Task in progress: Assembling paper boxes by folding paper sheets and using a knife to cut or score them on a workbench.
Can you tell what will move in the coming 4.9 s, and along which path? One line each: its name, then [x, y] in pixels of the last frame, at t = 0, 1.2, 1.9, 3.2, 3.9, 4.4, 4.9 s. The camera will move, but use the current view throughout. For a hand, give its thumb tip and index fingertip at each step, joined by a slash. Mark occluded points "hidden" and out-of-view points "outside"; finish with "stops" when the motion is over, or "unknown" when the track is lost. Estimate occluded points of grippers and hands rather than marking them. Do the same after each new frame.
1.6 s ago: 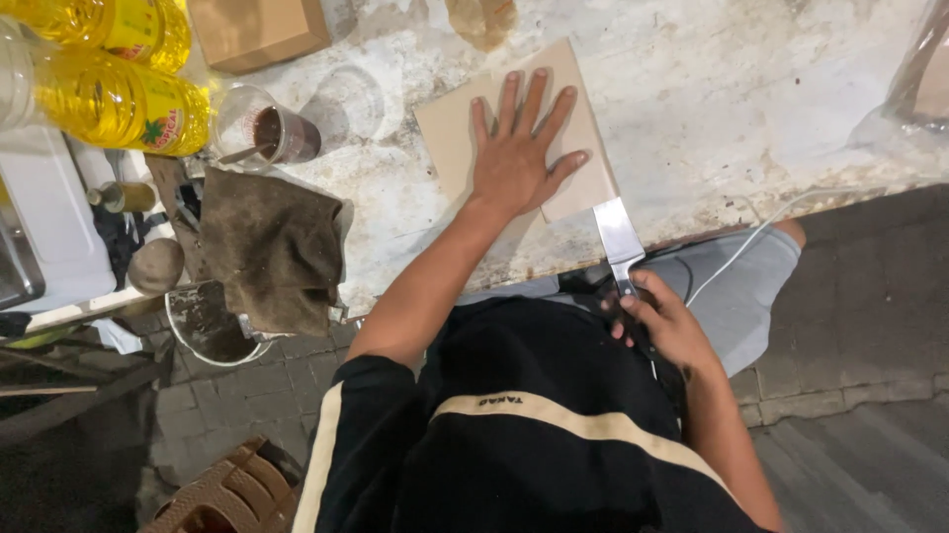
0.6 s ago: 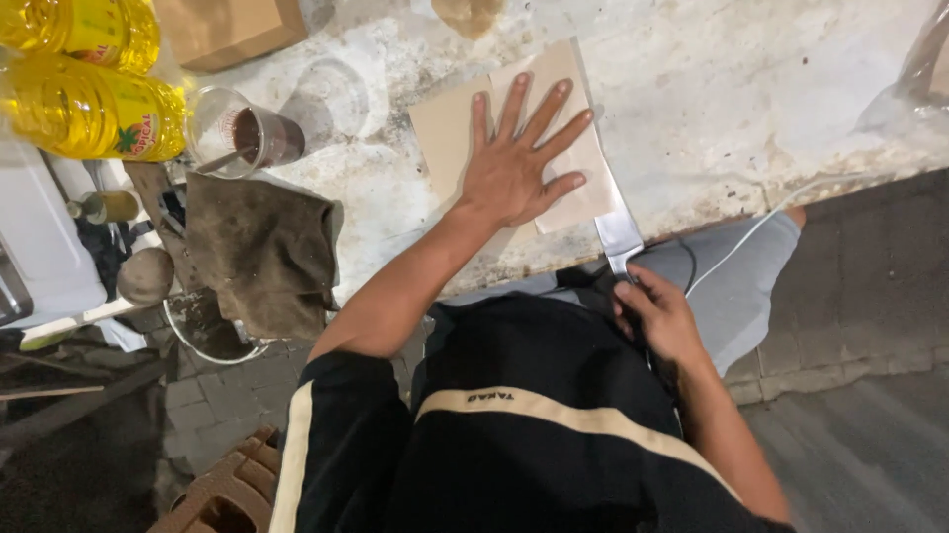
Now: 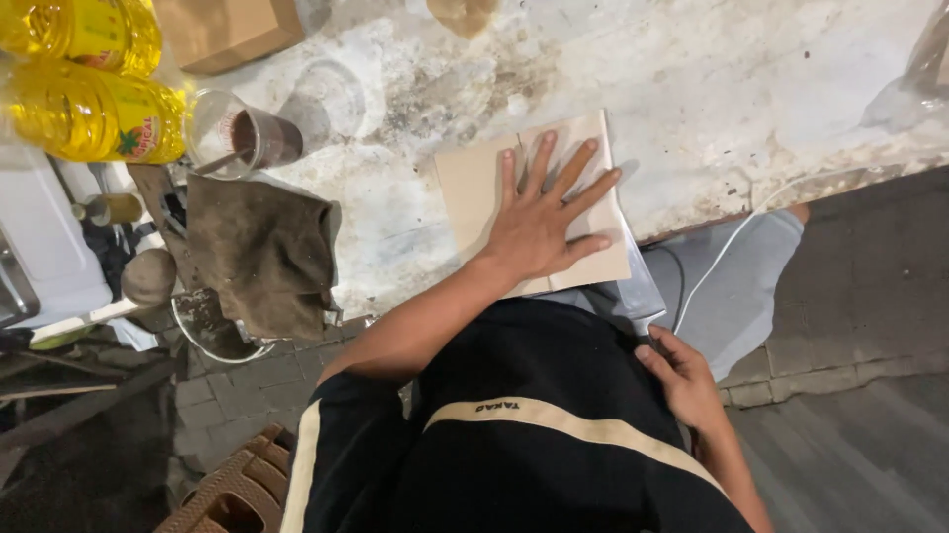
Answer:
large kitchen knife with black handle: [638, 278] [630, 244] [710, 201] [660, 104] stops
narrow strip of glossy brown paper: [575, 201] [584, 193] [576, 207] [414, 300] [414, 300] [414, 300] [470, 124]
square sheet of brown paper: [477, 204] [476, 236] stops
brown cardboard clamshell box: hidden hidden hidden outside [539, 102] [553, 169] [580, 197]
left hand: [611, 244]/[619, 175] [611, 238]/[609, 157] [610, 242]/[606, 156] outside [506, 158]/[504, 130] [452, 124]/[459, 90] [506, 98]/[530, 107]
right hand: [642, 346]/[638, 332] [612, 306]/[606, 292] [673, 286]/[682, 272] [557, 252]/[553, 229] [589, 178]/[639, 94] [632, 230]/[657, 134] [646, 273]/[679, 180]

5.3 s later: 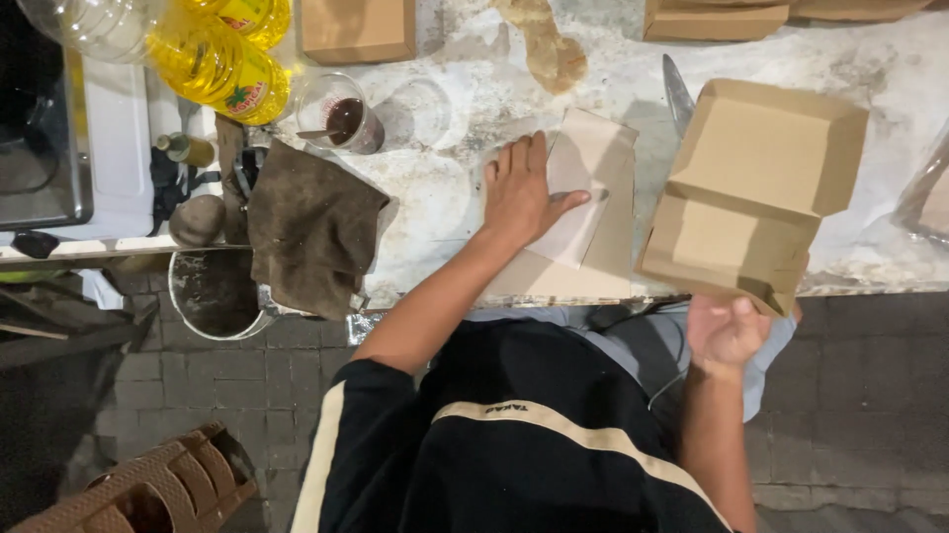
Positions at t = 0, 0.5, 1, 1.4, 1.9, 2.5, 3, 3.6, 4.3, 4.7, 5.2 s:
narrow strip of glossy brown paper: [575, 190] [581, 189] [580, 205] [550, 266] [555, 294] [598, 259] [547, 211] [654, 226] [710, 308] [669, 277] [720, 191]
brown cardboard clamshell box: [749, 195] [728, 205] [710, 175] [716, 153] stops
left hand: [588, 193]/[541, 132] [603, 173]/[572, 99] [566, 140]/[573, 137] [558, 211]/[575, 197] [587, 250]/[588, 250] [585, 230]/[588, 233] [502, 174]/[507, 182] [588, 127]/[587, 140] [675, 296]/[676, 300] [632, 223]/[639, 222] [571, 83]/[580, 85]
right hand: [732, 299]/[757, 271] [708, 295]/[779, 261] [685, 268]/[754, 239] [659, 268]/[688, 240] [591, 248]/[594, 248] [603, 272]/[602, 272] [694, 358]/[700, 364] [921, 458]/outside [668, 303]/[675, 296] [677, 327]/[679, 329] [761, 392]/[777, 357]

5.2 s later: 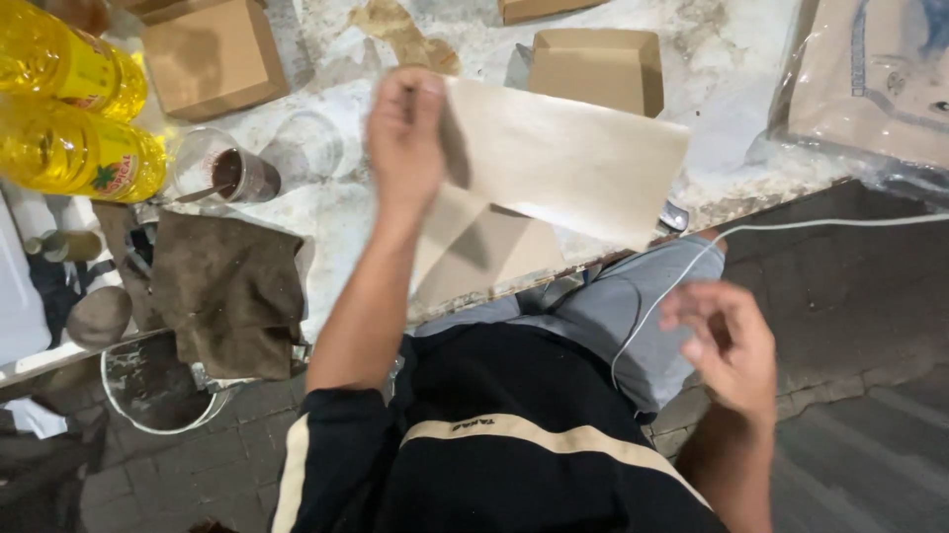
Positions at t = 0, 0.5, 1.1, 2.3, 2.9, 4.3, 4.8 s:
narrow strip of glossy brown paper: [564, 160] [583, 170] [590, 177] [573, 178] hidden hidden hidden
brown cardboard clamshell box: [596, 86] [596, 86] [596, 86] [579, 148] [527, 184] [317, 109] [257, 87]
left hand: [431, 87]/[440, 87] [510, 129]/[511, 128] [535, 239]/[528, 206] [511, 139]/[513, 88] [481, 228]/[498, 211] [341, 160]/[351, 131] unknown
right hand: [687, 331]/[692, 294] [646, 189]/[668, 168] [630, 202]/[632, 188] [614, 217]/[676, 174] [582, 220]/[637, 174] [475, 232]/[478, 201] [493, 289]/[484, 275]

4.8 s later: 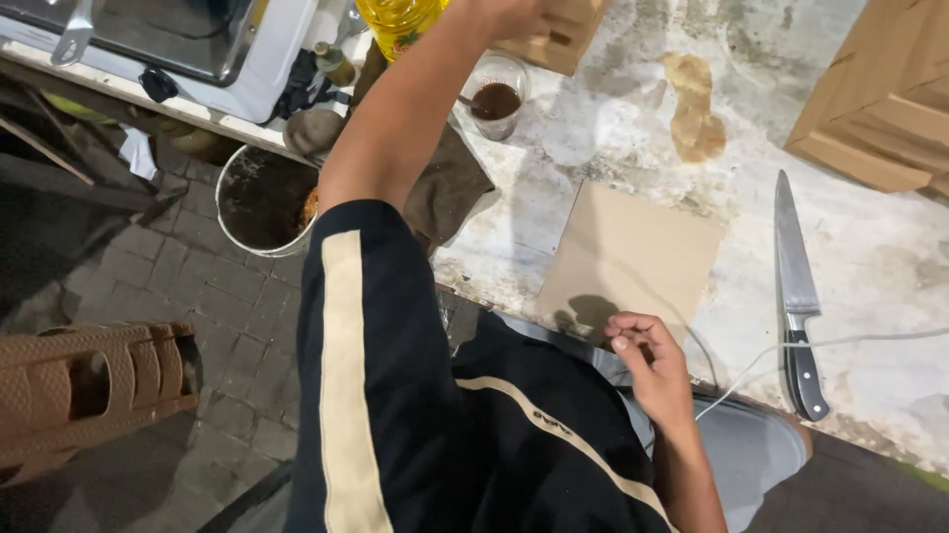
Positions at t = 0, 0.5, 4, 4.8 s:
brown cardboard clamshell box: [592, 60] [551, 18] stops
dark brown cleaning rag: [448, 190] [448, 190] [448, 190] [497, 128]
right hand: [618, 338]/[617, 321] [611, 345]/[608, 334] [634, 390]/[629, 371] [624, 394]/[620, 374]

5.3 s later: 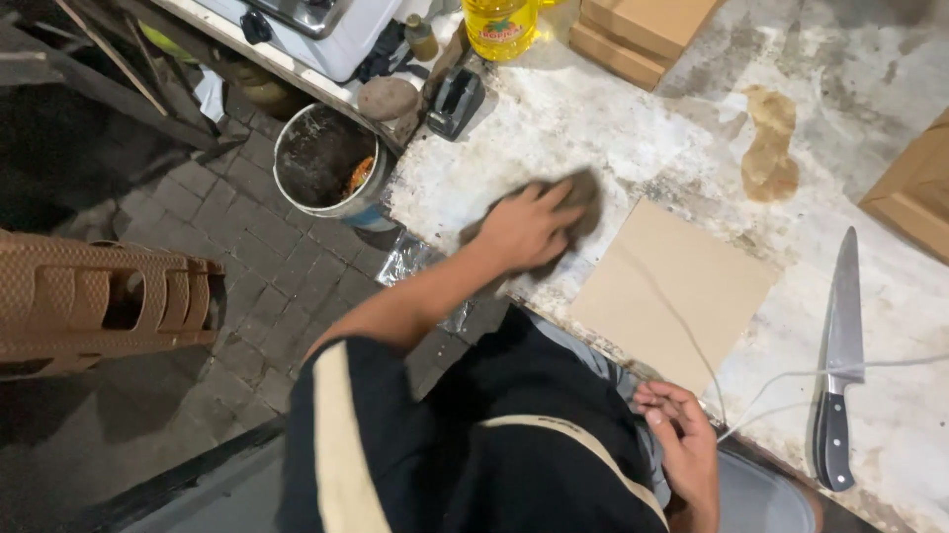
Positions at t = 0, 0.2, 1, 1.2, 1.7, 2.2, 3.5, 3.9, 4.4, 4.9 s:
square sheet of brown paper: [675, 296] [675, 296] [675, 296] [675, 296] [675, 296] [683, 293] [710, 304] [695, 307] [686, 304] [685, 303]
dark brown cleaning rag: [546, 222] [477, 220] [477, 258] [407, 192] [446, 158] [465, 172] stops
left hand: [564, 225]/[580, 202] [490, 219]/[506, 205] [478, 266]/[498, 265] [409, 192]/[423, 171] [489, 177]/[483, 143] [667, 256]/[683, 200] [672, 239]/[693, 227] [654, 308]/[682, 303] [652, 316]/[666, 304] [654, 314]/[665, 299]
right hand: [652, 409]/[650, 389] [644, 413]/[642, 392] [648, 417]/[645, 397] [660, 410]/[663, 391] [776, 504]/[772, 497] [689, 380]/[759, 375] [730, 371]/[719, 363] [707, 373]/[698, 367] [699, 374]/[685, 366] [697, 374]/[680, 364]

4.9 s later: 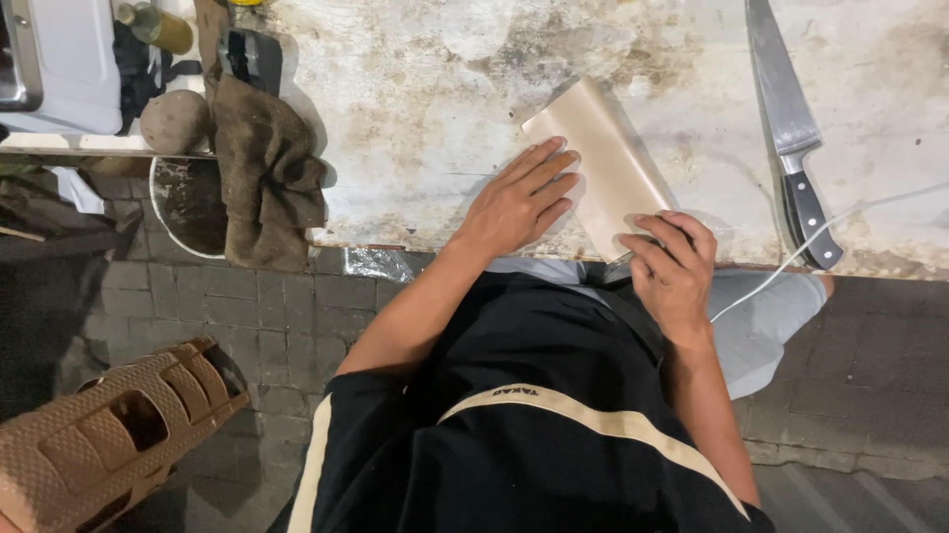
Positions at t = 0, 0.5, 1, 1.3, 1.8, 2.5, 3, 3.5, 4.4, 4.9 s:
large kitchen knife with black handle: [795, 130] [795, 130] [795, 130] [795, 130] [795, 130] [795, 130] [795, 130] [795, 130] [800, 125] [742, 201]
left hand: [575, 199]/[579, 177] [609, 196]/[630, 157] [616, 196]/[637, 141] [613, 200]/[637, 148] [614, 198]/[640, 145] [609, 194]/[643, 151] [605, 198]/[648, 155] [602, 163]/[609, 96] [613, 280]/[636, 233] [605, 237]/[610, 230]
right hand: [645, 237]/[622, 238] [648, 240]/[625, 237] [649, 247]/[628, 243] [650, 245]/[627, 242] [627, 217]/[647, 178] [672, 254]/[685, 216] [606, 232]/[647, 178] [627, 244]/[661, 192] [771, 220]/[854, 184] [741, 281]/[758, 258]

